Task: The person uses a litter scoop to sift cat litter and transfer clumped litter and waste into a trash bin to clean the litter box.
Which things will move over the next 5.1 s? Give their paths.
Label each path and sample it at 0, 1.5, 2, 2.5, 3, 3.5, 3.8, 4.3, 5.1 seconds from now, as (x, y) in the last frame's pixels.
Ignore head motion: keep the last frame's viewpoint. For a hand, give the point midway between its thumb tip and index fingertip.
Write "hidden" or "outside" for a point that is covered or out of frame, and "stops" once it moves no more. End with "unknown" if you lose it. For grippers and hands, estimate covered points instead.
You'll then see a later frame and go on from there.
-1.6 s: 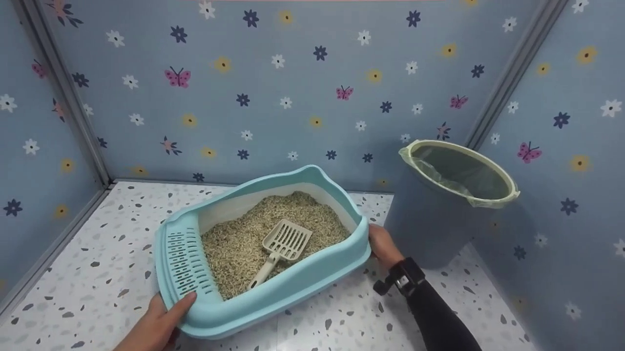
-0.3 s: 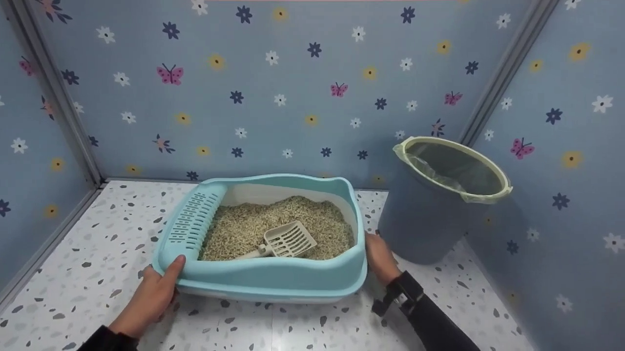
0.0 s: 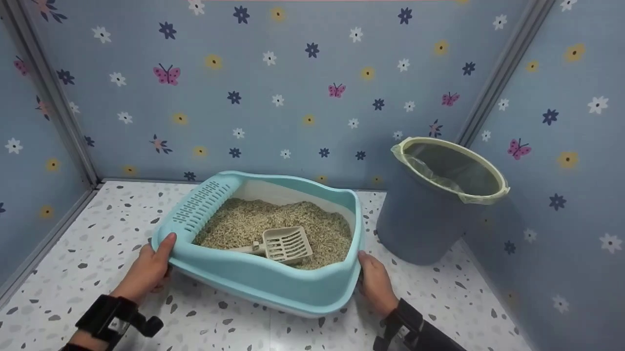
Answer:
light blue litter box: (262, 240) (268, 247) (270, 252) (273, 252) stops
beige slotted litter scoop: (281, 246) (281, 246) (281, 246) (281, 246) (281, 246) (281, 246) (281, 246) (281, 246) (262, 258)
left hand: (171, 242) (202, 243) (198, 232) (199, 226) (199, 220) (208, 219) stops
right hand: (351, 253) (350, 229) (348, 243) unknown

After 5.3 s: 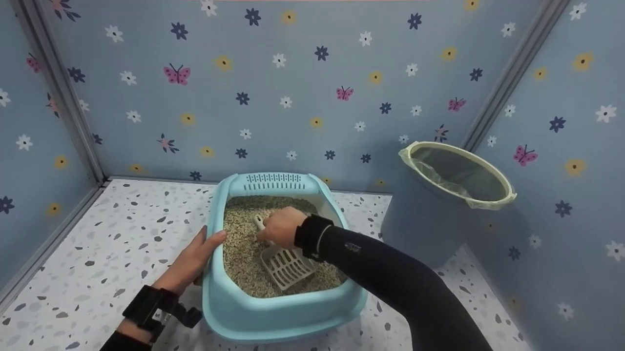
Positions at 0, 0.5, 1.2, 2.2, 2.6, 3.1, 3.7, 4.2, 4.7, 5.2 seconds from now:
beige slotted litter scoop: (283, 261) (288, 263) (291, 238) (339, 253) (333, 248) (324, 248) (313, 245) (298, 244) (278, 244) (268, 243)
right hand: (266, 235) (276, 236) (302, 213) (314, 209) (309, 214) (315, 211) (307, 219) (304, 215) (284, 233) (277, 233)

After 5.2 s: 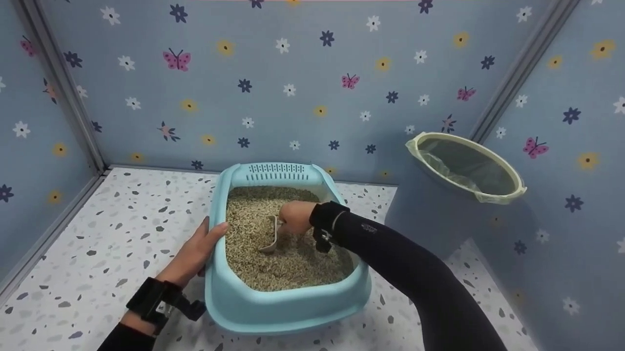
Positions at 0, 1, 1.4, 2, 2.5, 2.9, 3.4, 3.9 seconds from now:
beige slotted litter scoop: (270, 235) (259, 233) (251, 231) (250, 228) (252, 218) (261, 206) (272, 197) (270, 194)
right hand: (279, 224) (269, 224) (265, 222) (266, 219) (270, 214) (281, 207) (290, 202) (290, 204)

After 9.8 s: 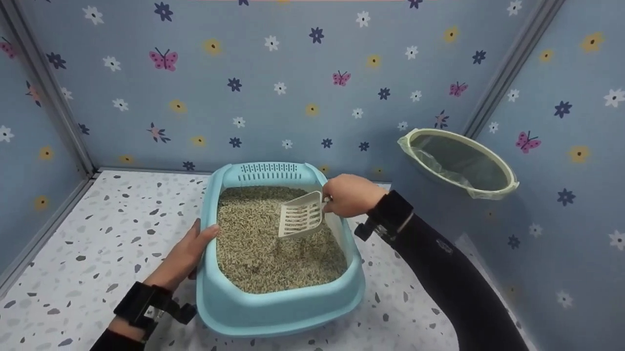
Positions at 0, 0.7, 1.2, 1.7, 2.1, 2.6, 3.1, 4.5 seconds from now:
beige slotted litter scoop: (303, 214) (312, 232) (301, 222) (289, 210) (275, 208) (254, 210) (244, 213) (269, 194)
right hand: (319, 205) (308, 202) (305, 190) (295, 187) (280, 196) (259, 203) (253, 206) (289, 195)

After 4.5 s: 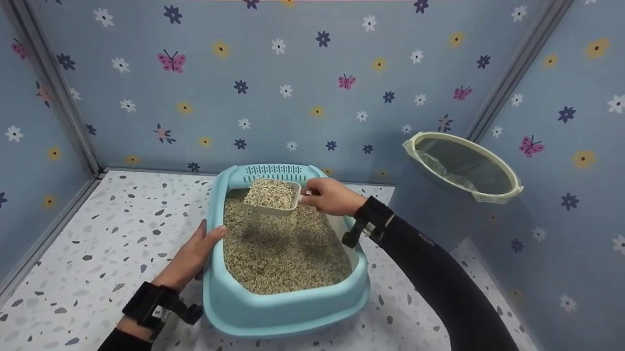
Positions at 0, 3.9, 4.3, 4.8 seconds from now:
beige slotted litter scoop: (275, 196) hidden (316, 218) (310, 219)

